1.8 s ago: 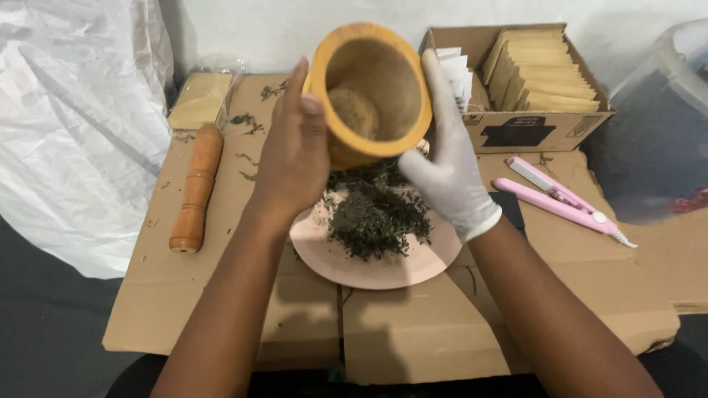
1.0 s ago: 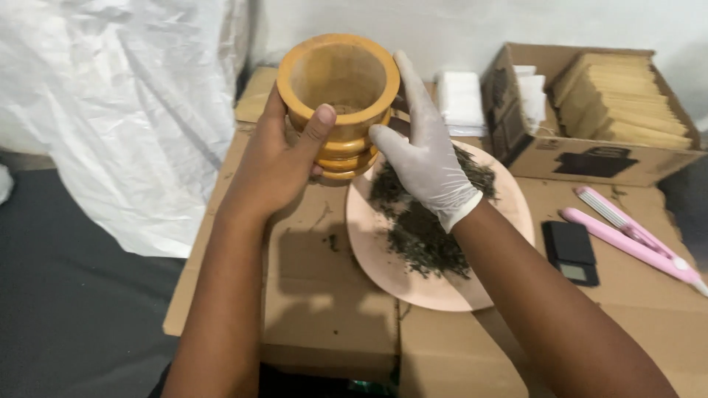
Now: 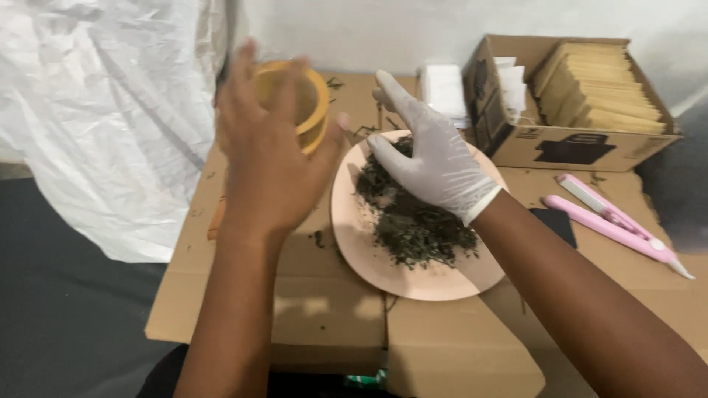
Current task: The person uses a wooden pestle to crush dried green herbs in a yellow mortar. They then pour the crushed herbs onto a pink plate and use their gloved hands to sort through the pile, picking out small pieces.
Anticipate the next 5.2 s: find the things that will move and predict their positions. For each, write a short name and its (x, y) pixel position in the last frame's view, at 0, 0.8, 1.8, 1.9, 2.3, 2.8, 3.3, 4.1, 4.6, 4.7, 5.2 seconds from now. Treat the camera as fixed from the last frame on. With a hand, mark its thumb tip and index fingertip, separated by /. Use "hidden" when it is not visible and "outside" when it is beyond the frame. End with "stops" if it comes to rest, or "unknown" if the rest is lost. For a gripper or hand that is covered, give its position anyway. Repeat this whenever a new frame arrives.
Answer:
dried herb stem: hidden hidden hidden hidden (430, 205) (439, 203) (439, 189) (442, 159) hidden hidden hidden
dried herb stem: hidden hidden hidden hidden hidden hidden hidden hidden (440, 217) (439, 217) (438, 201)
left hand: (343, 118)/(306, 63) (431, 254)/(430, 190) (432, 229)/(431, 212) (428, 222)/(425, 217) (421, 212)/(414, 210) (425, 198)/(420, 202) (430, 185)/(422, 189) (424, 191)/(423, 184) (431, 222)/(428, 216) (431, 220)/(430, 214) (431, 204)/(435, 191)
right hand: (371, 140)/(381, 69) (443, 244)/(436, 191) (451, 223)/(434, 200) (450, 223)/(436, 200) (456, 222)/(442, 202) (455, 217)/(442, 199) (451, 196)/(442, 187) (457, 168)/(447, 155) (452, 217)/(439, 207) (445, 225)/(439, 211) (446, 213)/(438, 205)

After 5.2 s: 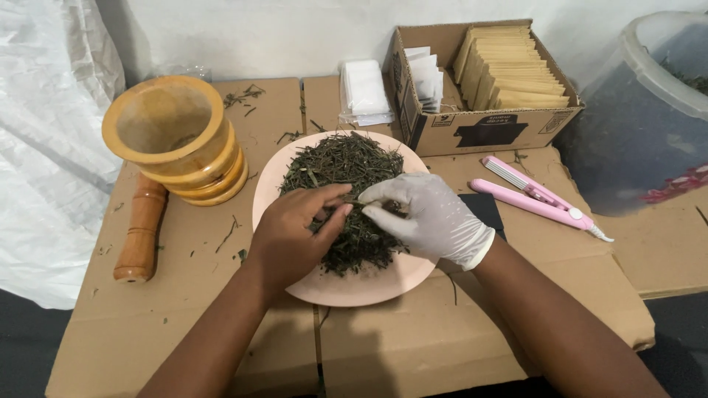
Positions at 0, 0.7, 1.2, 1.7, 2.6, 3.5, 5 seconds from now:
dried herb stem: (355, 202) (358, 197) (356, 180) hidden hidden hidden hidden
left hand: (348, 206)/(352, 192) (350, 205)/(353, 191) (335, 197)/(343, 187) (341, 256)/(334, 196) (342, 262)/(331, 204) (345, 251)/(343, 219) (360, 240)/(357, 219)
right hand: (364, 214)/(356, 206) (367, 203)/(362, 197) (375, 183)/(373, 180) (373, 199)/(361, 177) (377, 224)/(362, 203) (386, 233)/(374, 224) (384, 220)/(372, 212)

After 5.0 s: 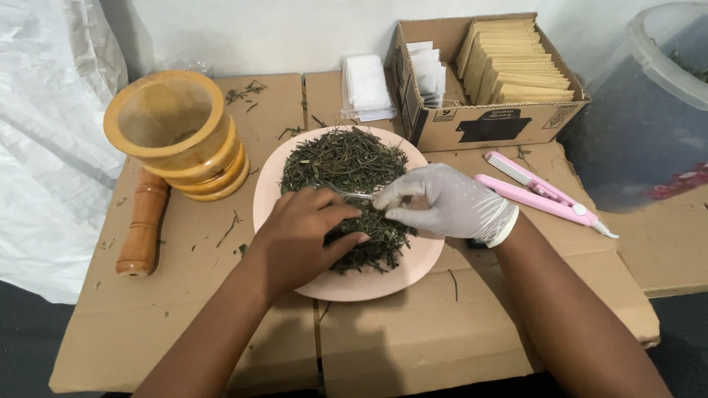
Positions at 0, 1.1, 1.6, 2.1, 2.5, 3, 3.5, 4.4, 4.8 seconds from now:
dried herb stem: hidden (363, 196) (360, 195) (359, 195) (355, 169) (362, 160) hidden hidden hidden
left hand: (360, 234)/(358, 213) (347, 202)/(350, 194) (342, 197)/(345, 195) (342, 197)/(345, 187) (321, 199)/(336, 178) (331, 214)/(340, 202) (334, 241)/(339, 224) (333, 207)/(341, 206) (332, 202)/(337, 214)
right hand: (385, 215)/(373, 206) (377, 188)/(369, 185) (372, 191)/(370, 189) (372, 189)/(369, 186) (374, 164)/(375, 160) (373, 160)/(375, 155) (366, 170)/(361, 165) (356, 214)/(352, 207) (363, 196)/(363, 202)

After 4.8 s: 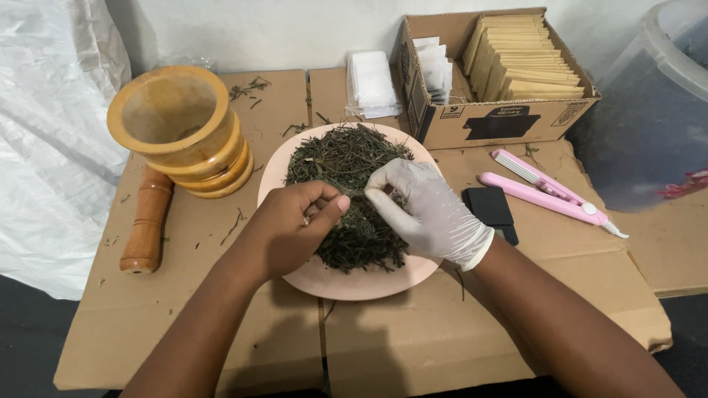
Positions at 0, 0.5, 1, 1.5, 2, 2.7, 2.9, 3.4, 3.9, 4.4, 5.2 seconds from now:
dried herb stem: (357, 197) (356, 191) (364, 181) (362, 179) hidden hidden hidden hidden hidden hidden hidden
dried herb stem: hidden hidden hidden hidden hidden (358, 215) (358, 217) (361, 195) (357, 190) stops
left hand: (339, 199)/(344, 211) (333, 194)/(339, 212) (336, 188)/(335, 219) (341, 197)/(340, 207) (348, 230)/(355, 213) (352, 217)/(352, 217) (351, 218)/(352, 218) (352, 216)/(350, 203) (338, 190)/(346, 183) stops
right hand: (370, 193)/(370, 199) (371, 188)/(367, 192) (377, 180)/(375, 184) (373, 177)/(372, 179) (378, 167)/(373, 159) (367, 221)/(365, 212) (363, 222)/(358, 214) (372, 193)/(366, 191) (368, 194)/(364, 191) (371, 190)/(368, 184) (373, 185)/(365, 180)

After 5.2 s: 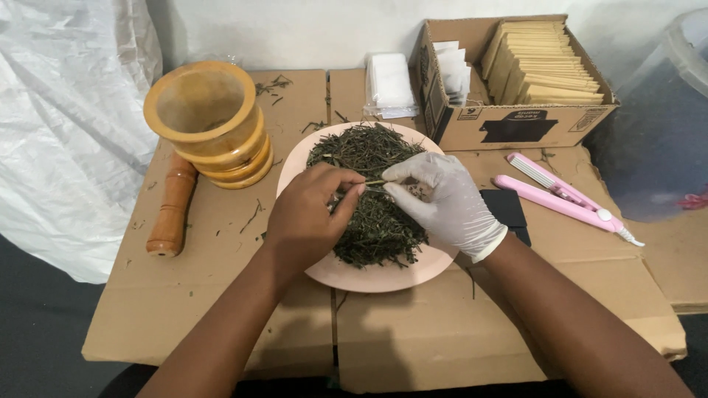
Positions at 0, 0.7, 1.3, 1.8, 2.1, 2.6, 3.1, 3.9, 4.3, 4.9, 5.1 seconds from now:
dried herb stem: (375, 182) (383, 157) hidden hidden hidden hidden hidden hidden hidden hidden hidden
dried herb stem: hidden hidden hidden hidden (372, 192) (375, 192) (375, 178) hidden hidden hidden hidden
left hand: (358, 188)/(361, 181) (374, 217)/(365, 211) (361, 206)/(357, 206) (357, 201)/(358, 201) (360, 199)/(362, 198) (363, 198)/(366, 195) (358, 199)/(361, 193) (362, 209)/(359, 206) (362, 210)/(360, 207) (370, 200)/(363, 200) (371, 198)/(369, 191)
right hand: (388, 183)/(381, 178) (394, 156)/(396, 145) (389, 194)/(380, 184) (385, 196)/(378, 185) (386, 198)/(375, 189) (384, 195)/(376, 188) (387, 175)/(380, 177) (385, 188)/(377, 181) (386, 190)/(379, 182) (381, 204)/(374, 195) (379, 199)/(375, 191)

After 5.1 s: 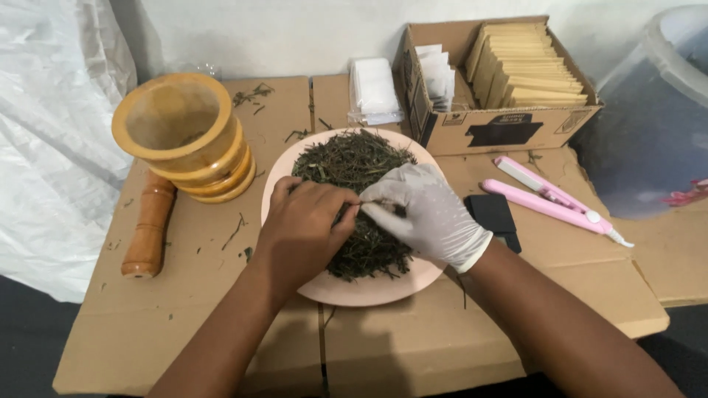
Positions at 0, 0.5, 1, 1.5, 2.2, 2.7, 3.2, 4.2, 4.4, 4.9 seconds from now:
dried herb stem: (362, 203) (363, 198) (361, 181) hidden hidden hidden hidden hidden hidden hidden
left hand: (357, 208)/(355, 201) (350, 207)/(355, 196) (356, 224)/(358, 218) (361, 238)/(355, 237) (345, 212)/(338, 215) (345, 228)/(341, 221) (345, 216)/(347, 210) (344, 210)/(346, 201) stops
right hand: (365, 209)/(360, 201) (370, 202)/(365, 199) (372, 179)/(367, 178) (376, 174)/(372, 160) (365, 219)/(356, 207) (369, 211)/(364, 208) (369, 208)/(366, 207) (366, 203)/(358, 197) (366, 205)/(362, 202) (371, 199)/(356, 182)

